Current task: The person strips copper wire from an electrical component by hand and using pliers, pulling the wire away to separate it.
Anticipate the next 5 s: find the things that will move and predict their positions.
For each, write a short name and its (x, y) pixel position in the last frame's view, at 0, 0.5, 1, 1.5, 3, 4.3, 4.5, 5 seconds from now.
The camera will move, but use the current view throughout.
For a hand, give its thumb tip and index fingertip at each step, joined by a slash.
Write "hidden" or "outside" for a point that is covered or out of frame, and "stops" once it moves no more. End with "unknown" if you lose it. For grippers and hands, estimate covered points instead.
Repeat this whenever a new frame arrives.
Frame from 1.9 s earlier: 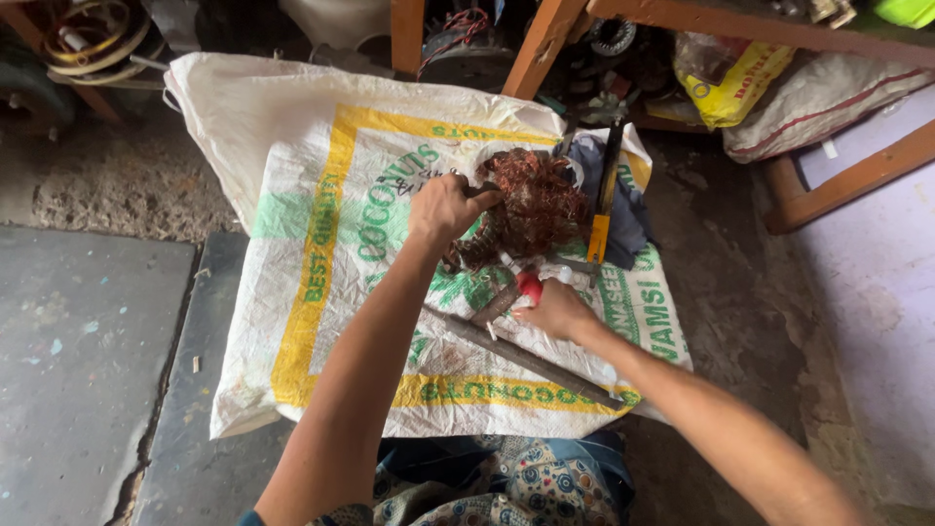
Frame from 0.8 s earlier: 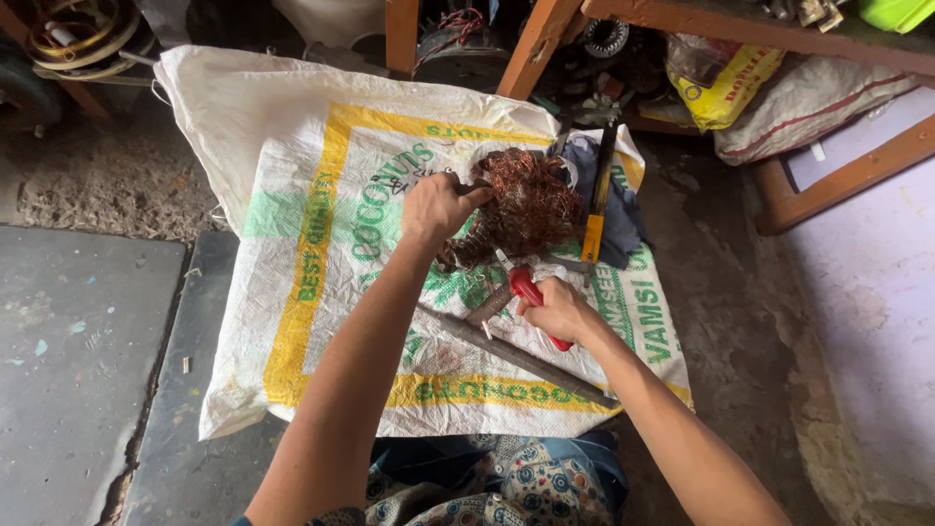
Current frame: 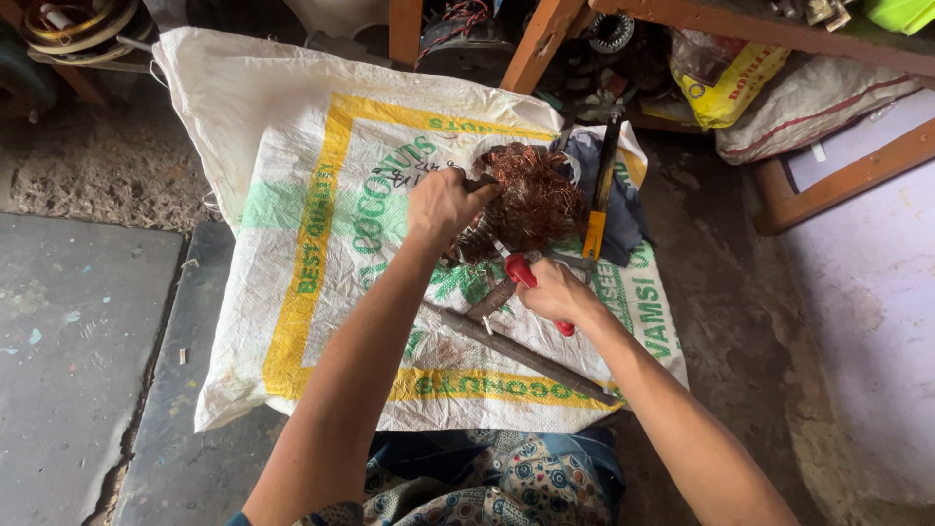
red-handled pliers: (522, 273) (531, 278) (528, 280) (529, 284) (523, 289) (530, 305) (530, 303) (529, 293)
left hand: (497, 187)/(459, 204) (501, 194)/(465, 200) (502, 196)/(466, 204) (511, 203)/(469, 207) stops
right hand: (529, 293)/(538, 302) (541, 301)/(545, 280) (505, 311)/(531, 303) (520, 310)/(541, 299) (509, 311)/(537, 322) (538, 331)/(533, 327) (542, 332)/(520, 318) (536, 322)/(524, 308)

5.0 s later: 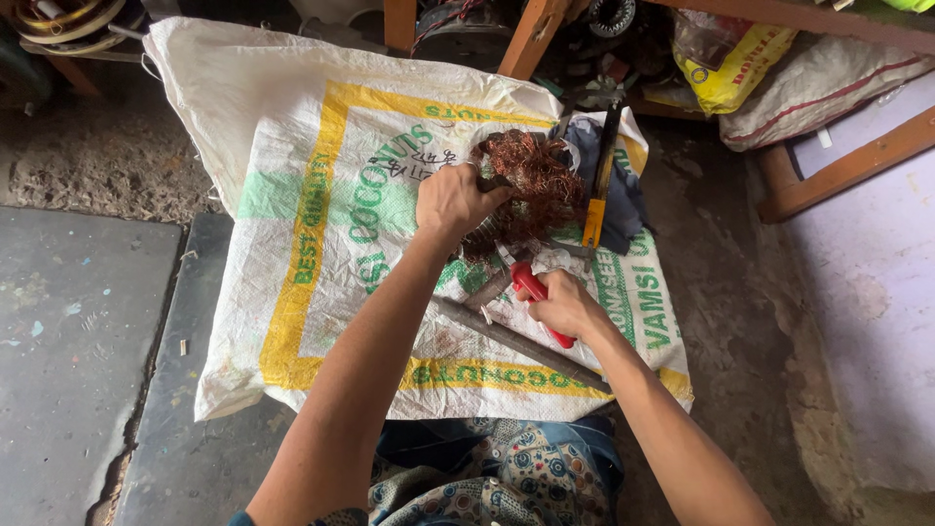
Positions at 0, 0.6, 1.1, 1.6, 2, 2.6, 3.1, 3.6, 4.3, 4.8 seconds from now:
red-handled pliers: (529, 283) (521, 276) (532, 280) (530, 278) (523, 278) (528, 276) (545, 296) (527, 273) (522, 275) (550, 287)
left hand: (509, 190)/(469, 201) (508, 187)/(471, 193) (517, 191)/(475, 196) (518, 198)/(472, 196) (520, 205)/(476, 201) (515, 194)/(472, 203) (501, 181)/(468, 186) (493, 178)/(460, 190) (504, 182)/(463, 195) (505, 186)/(466, 196)
right hand: (535, 312)/(524, 298) (514, 293)/(528, 287) (524, 270)/(520, 298) (516, 296)/(528, 301) (519, 300)/(536, 302) (504, 295)/(518, 302) (551, 318)/(566, 311) (519, 296)/(542, 297) (513, 279)/(510, 299) (546, 308)/(564, 297)

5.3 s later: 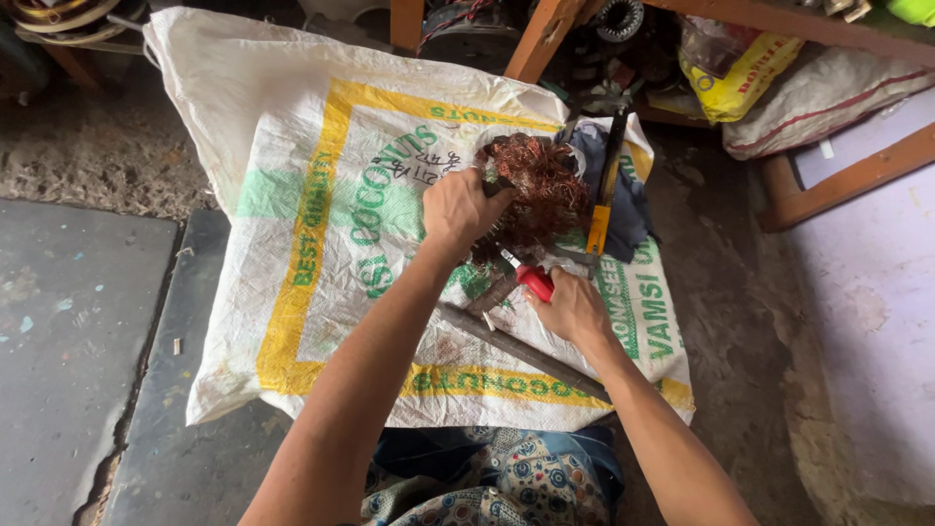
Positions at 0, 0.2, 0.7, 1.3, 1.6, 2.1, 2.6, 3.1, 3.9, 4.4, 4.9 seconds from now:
motor stator with copper windings: (486, 225) (487, 223) (481, 220) (486, 217) (484, 222) (489, 221) (487, 224) (479, 227) (497, 236) (497, 241) (492, 233)
left hand: (512, 194)/(470, 204) (514, 189)/(475, 193) (493, 183)/(458, 202) (495, 189)/(461, 202) (495, 183)/(461, 195) (503, 184)/(468, 197) (506, 186)/(470, 200) (490, 187)/(468, 202) (529, 213)/(492, 214) (529, 213)/(491, 213) (524, 203)/(486, 210)
right hand: (531, 292)/(552, 289) (527, 288)/(551, 276) (530, 284)/(549, 288) (534, 293)/(558, 288) (545, 302)/(569, 271) (546, 301)/(564, 273) (550, 294)/(563, 269) (537, 302)/(548, 275) (590, 278)/(568, 249) (568, 294)/(567, 293) (552, 305)/(575, 291)

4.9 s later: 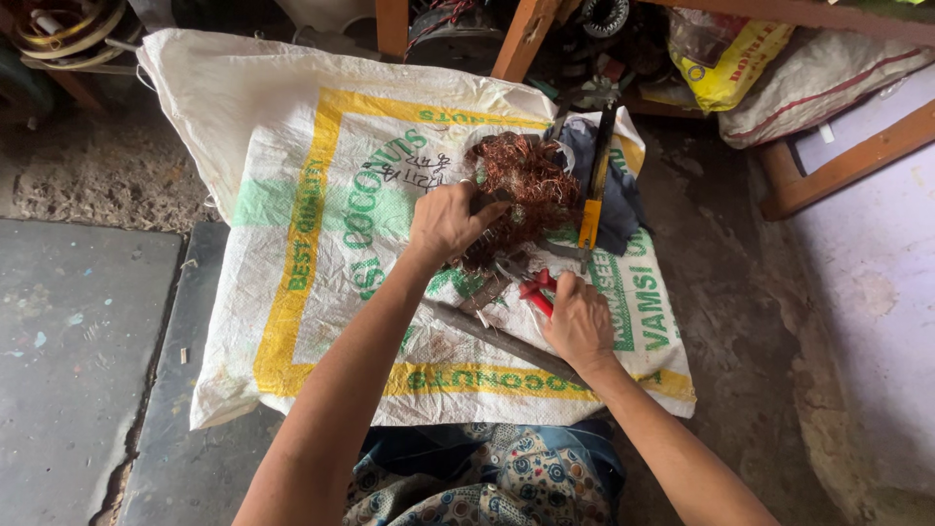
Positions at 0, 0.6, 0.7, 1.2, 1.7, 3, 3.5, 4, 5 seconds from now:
left hand: (508, 204)/(473, 212) (500, 192)/(467, 203) (498, 190)/(469, 201) (495, 187)/(462, 205) (493, 187)/(464, 203) (497, 200)/(467, 211) (500, 199)/(469, 208) stops
right hand: (541, 303)/(563, 288) (546, 311)/(551, 315) (544, 313)/(548, 317) (552, 321)/(550, 308) (547, 325)/(548, 312) (560, 313)/(548, 308) (537, 310)/(543, 313) (514, 317)/(542, 313) (538, 317)/(545, 306)

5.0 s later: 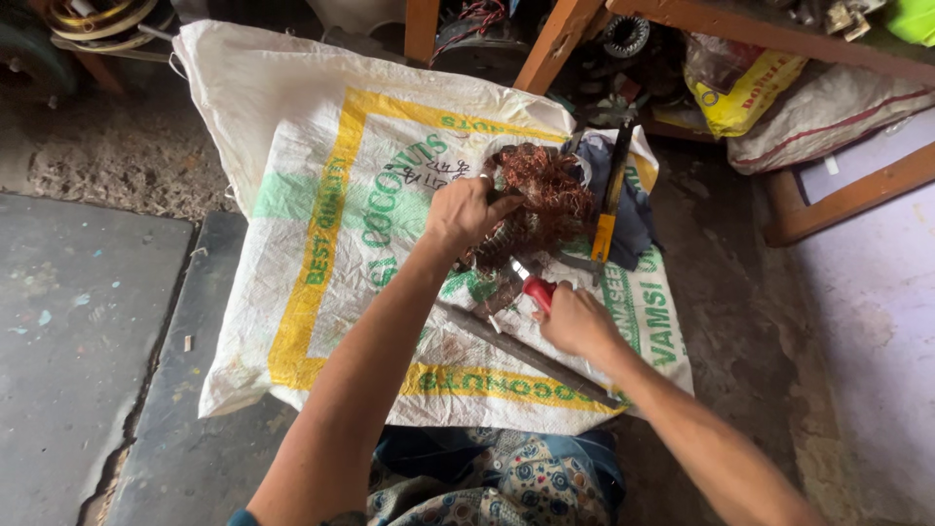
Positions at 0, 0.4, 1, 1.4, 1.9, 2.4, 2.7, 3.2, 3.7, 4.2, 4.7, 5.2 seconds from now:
right hand: (548, 316)/(555, 306) (554, 317)/(560, 285) (546, 321)/(528, 310) (540, 313)/(531, 306) (528, 309)/(537, 301) (531, 325)/(550, 319) (554, 319)/(549, 312) (540, 327)/(550, 307) (530, 299)/(559, 311) (526, 305)/(555, 315) (528, 320)/(561, 317) (544, 306)/(542, 302)

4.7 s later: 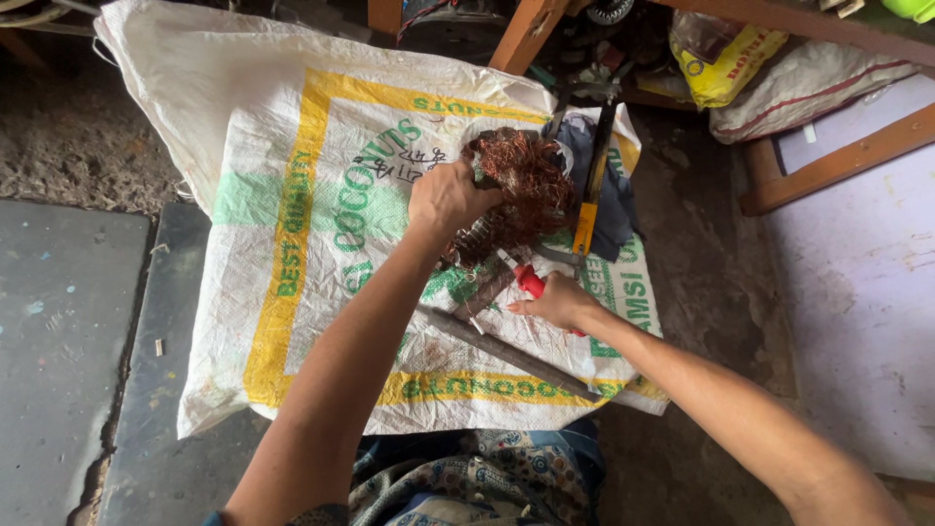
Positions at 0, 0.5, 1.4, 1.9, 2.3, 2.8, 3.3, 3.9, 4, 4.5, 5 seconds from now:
right hand: (513, 313)/(547, 308) (530, 303)/(528, 297) (535, 318)/(546, 287) (538, 324)/(545, 287) (532, 319)/(535, 298) (521, 305)/(541, 298) (500, 295)/(529, 310) (533, 321)/(532, 316) (521, 317)/(519, 318) (544, 317)/(552, 287) (530, 304)/(538, 290)

